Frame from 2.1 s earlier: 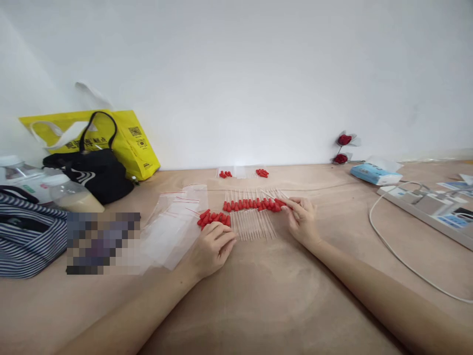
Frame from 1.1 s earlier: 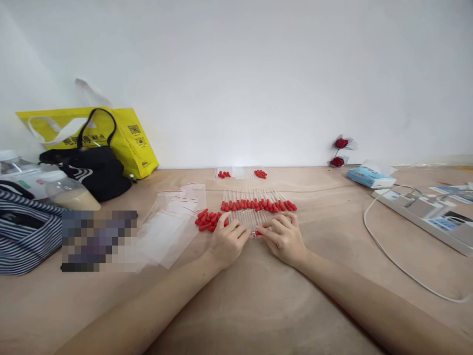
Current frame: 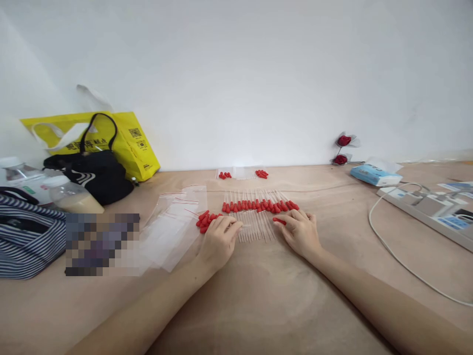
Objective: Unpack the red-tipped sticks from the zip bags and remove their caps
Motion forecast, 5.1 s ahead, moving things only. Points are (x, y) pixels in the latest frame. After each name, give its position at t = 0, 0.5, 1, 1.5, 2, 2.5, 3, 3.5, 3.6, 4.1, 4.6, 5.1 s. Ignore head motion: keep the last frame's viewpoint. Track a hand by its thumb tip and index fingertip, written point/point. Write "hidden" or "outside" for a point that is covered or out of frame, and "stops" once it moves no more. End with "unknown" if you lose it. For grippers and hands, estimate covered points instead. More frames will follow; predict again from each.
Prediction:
clear glass dropper stick: (245, 226) (242, 211) (241, 217) hidden hidden hidden hidden hidden hidden hidden hidden hidden
red rubber cap: hidden hidden hidden (281, 206) (292, 220) (262, 241) (259, 247) (261, 247) (262, 248) (295, 213) (294, 218) (302, 216)
clear glass dropper stick: hidden hidden hidden hidden (266, 211) (250, 240) (250, 245) (252, 246) (253, 248) (246, 228) (270, 211) (273, 221)
left hand: (239, 228)/(242, 227) (239, 216)/(242, 210) (240, 217)/(241, 216) (242, 242)/(243, 246) (245, 237)/(249, 231) (252, 240)/(251, 240) (247, 243)/(248, 246) (251, 245)/(252, 248) (250, 245)/(252, 249) (244, 229)/(248, 233) (273, 216)/(272, 210) (276, 218)/(274, 214)
right hand: (278, 222)/(276, 220) (285, 222)/(286, 221) (283, 219)/(284, 219) (277, 209)/(279, 211) (291, 224)/(287, 221) (266, 244)/(261, 237) (264, 248)/(260, 246) (267, 250)/(264, 250) (267, 250)/(264, 250) (289, 216)/(291, 215) (292, 211)/(294, 220) (293, 214)/(293, 217)

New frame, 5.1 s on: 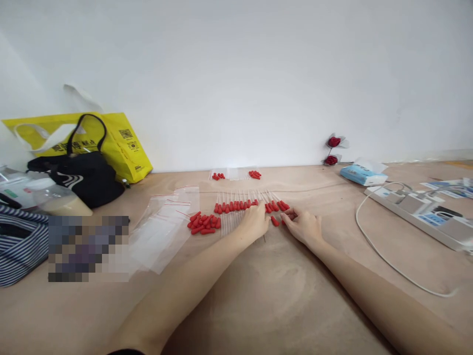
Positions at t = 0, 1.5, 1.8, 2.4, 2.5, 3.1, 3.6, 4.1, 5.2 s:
red rubber cap: hidden (265, 235) (255, 240) (252, 239) (252, 240) (286, 217) (284, 216) hidden hidden
clear glass dropper stick: hidden (248, 233) (243, 241) (243, 239) (243, 240) (239, 229) (263, 210) (268, 227) hidden
left hand: (267, 219)/(265, 215) (238, 245)/(246, 229) (243, 241)/(247, 238) (243, 239)/(246, 237) (244, 240)/(247, 239) (238, 228)/(241, 230) (264, 217)/(266, 220) (275, 222)/(272, 215) (235, 240)/(239, 238)
right hand: (284, 214)/(284, 218) (272, 236)/(269, 234) (262, 241)/(259, 240) (256, 240)/(253, 240) (257, 241)/(254, 242) (279, 217)/(283, 216) (294, 213)/(298, 215) (286, 217)/(287, 221) (283, 208)/(280, 206)

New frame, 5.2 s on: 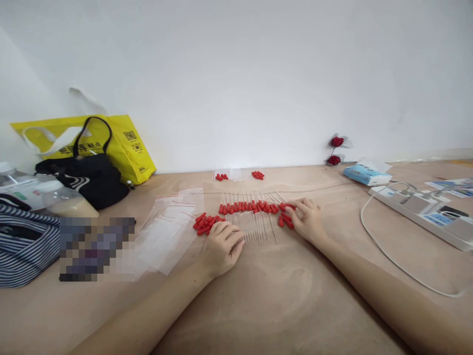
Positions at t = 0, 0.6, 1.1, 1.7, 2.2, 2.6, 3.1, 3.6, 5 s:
red rubber cap: (289, 207) (266, 237) (264, 242) (267, 244) (297, 213) (293, 217) hidden hidden hidden
clear glass dropper stick: (273, 200) (254, 237) (255, 242) (258, 244) (242, 214) (240, 212) (240, 220) hidden hidden
red rubber cap: hidden hidden hidden hidden hidden hidden (289, 208) (282, 215) (263, 243)
clear glass dropper stick: hidden hidden hidden hidden hidden hidden hidden (260, 212) (254, 243)
left hand: (241, 240)/(245, 239) (252, 236)/(255, 237) (250, 239)/(254, 242) (253, 239)/(254, 242) (239, 215)/(245, 218) (238, 215)/(240, 215) (238, 218)/(239, 214) (242, 237)/(243, 223) (253, 241)/(258, 241)
right hand: (287, 208)/(285, 206) (265, 240)/(262, 237) (268, 245)/(266, 245) (274, 246)/(272, 249) (291, 213)/(294, 213) (295, 208)/(295, 215) (285, 204)/(293, 211) (279, 216)/(281, 217) (270, 243)/(266, 243)

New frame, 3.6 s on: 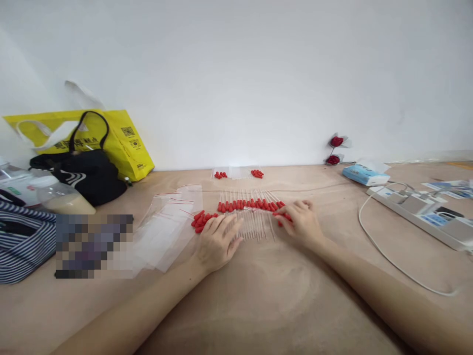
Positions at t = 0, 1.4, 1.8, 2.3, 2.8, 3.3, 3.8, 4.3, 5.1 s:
red rubber cap: (281, 214) (262, 242) (288, 215) (295, 214) hidden hidden hidden hidden hidden
clear glass dropper stick: (259, 211) (252, 242) (245, 224) (242, 220) (246, 217) hidden hidden hidden hidden
red rubber cap: hidden hidden hidden hidden hidden (281, 208) (256, 235) (254, 239) (270, 219)
clear glass dropper stick: hidden hidden hidden hidden hidden (276, 196) (249, 235) (247, 239) (242, 229)
left hand: (240, 236)/(242, 222) (251, 239)/(256, 239) (242, 223)/(245, 226) (246, 214)/(248, 212) (247, 214)/(246, 211) (240, 229)/(240, 230) (248, 235)/(253, 232) (247, 236)/(252, 235) (238, 228)/(241, 229)
right hand: (278, 215)/(279, 216) (268, 242)/(265, 242) (284, 215)/(282, 213) (295, 209)/(296, 218) (281, 202)/(285, 208) (283, 200)/(288, 209) (258, 236)/(260, 238) (259, 238)/(259, 239) (272, 221)/(269, 220)

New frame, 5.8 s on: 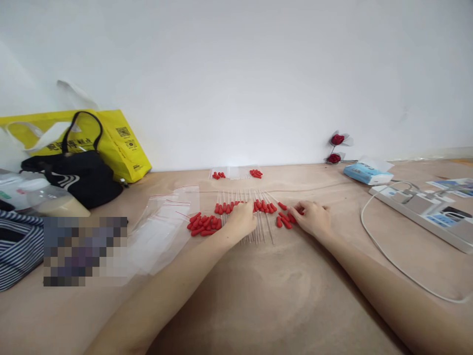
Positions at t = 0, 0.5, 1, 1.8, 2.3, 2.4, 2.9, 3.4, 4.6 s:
red rubber cap: (282, 206) (282, 206) (277, 205) (252, 239) (275, 224) (280, 217) (294, 202) (296, 213) hidden
clear glass dropper stick: (271, 197) (271, 198) (262, 197) (243, 239) (238, 233) (233, 229) (252, 205) (261, 218) hidden
left hand: (248, 217)/(253, 214) (245, 214)/(249, 212) (230, 244)/(233, 238) (245, 239)/(248, 240) (231, 234)/(235, 235) (232, 231)/(236, 230) (256, 208)/(257, 205) (257, 218)/(259, 213) (237, 222)/(232, 230)
right hand: (290, 208)/(294, 216) (280, 204)/(285, 208) (275, 206)/(278, 207) (256, 240)/(253, 237) (278, 225)/(275, 225) (279, 219)/(278, 217) (286, 203)/(288, 205) (292, 202)/(296, 207) unknown

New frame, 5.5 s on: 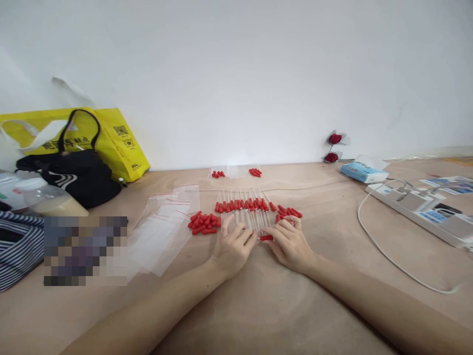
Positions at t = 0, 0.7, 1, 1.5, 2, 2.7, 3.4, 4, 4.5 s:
red rubber cap: (266, 238) (263, 242) (264, 243) (292, 201) (296, 201) hidden hidden hidden hidden
clear glass dropper stick: (255, 238) (254, 242) (255, 243) (248, 218) (259, 223) (272, 230) hidden hidden hidden
red-tipped glass dropper stick: (270, 202) (270, 202) (270, 202) (270, 202) (270, 202) (270, 202) (273, 199) (253, 228) (257, 238)
left hand: (254, 239)/(258, 236) (254, 239)/(253, 242) (255, 239)/(254, 242) (244, 219)/(247, 223) unknown
right hand: (267, 239)/(262, 236) (268, 241)/(264, 241) (269, 243)/(266, 243) (291, 205)/(290, 204) (288, 201)/(291, 205) (280, 195)/(284, 201) (271, 195)/(271, 198) (261, 226)/(263, 224) (266, 238)/(261, 237)

